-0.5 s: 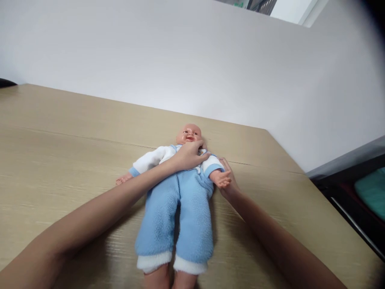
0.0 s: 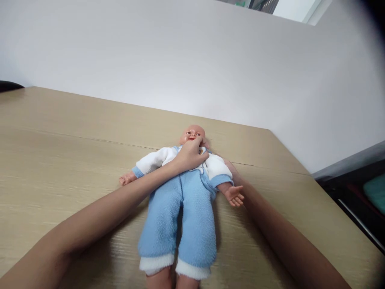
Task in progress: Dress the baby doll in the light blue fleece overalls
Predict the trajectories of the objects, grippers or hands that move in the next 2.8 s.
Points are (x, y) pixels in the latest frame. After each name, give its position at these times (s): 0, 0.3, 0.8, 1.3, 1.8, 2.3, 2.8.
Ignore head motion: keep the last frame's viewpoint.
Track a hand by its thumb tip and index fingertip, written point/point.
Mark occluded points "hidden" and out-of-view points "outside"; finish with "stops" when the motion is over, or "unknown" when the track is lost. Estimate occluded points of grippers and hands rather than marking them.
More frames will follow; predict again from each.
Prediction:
left hand: (205, 153)/(208, 149) (203, 154)/(208, 150) (207, 155)/(206, 149) (217, 162)/(212, 159) (215, 171)/(209, 169) (224, 170)/(222, 161) (221, 171)/(223, 161)

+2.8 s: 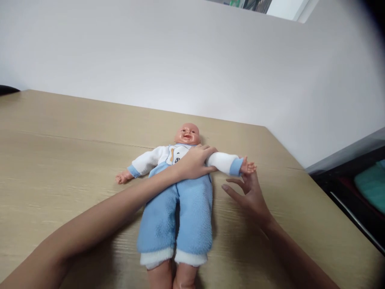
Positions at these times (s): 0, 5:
right hand: (224, 185)/(236, 163) (187, 189)/(184, 189)

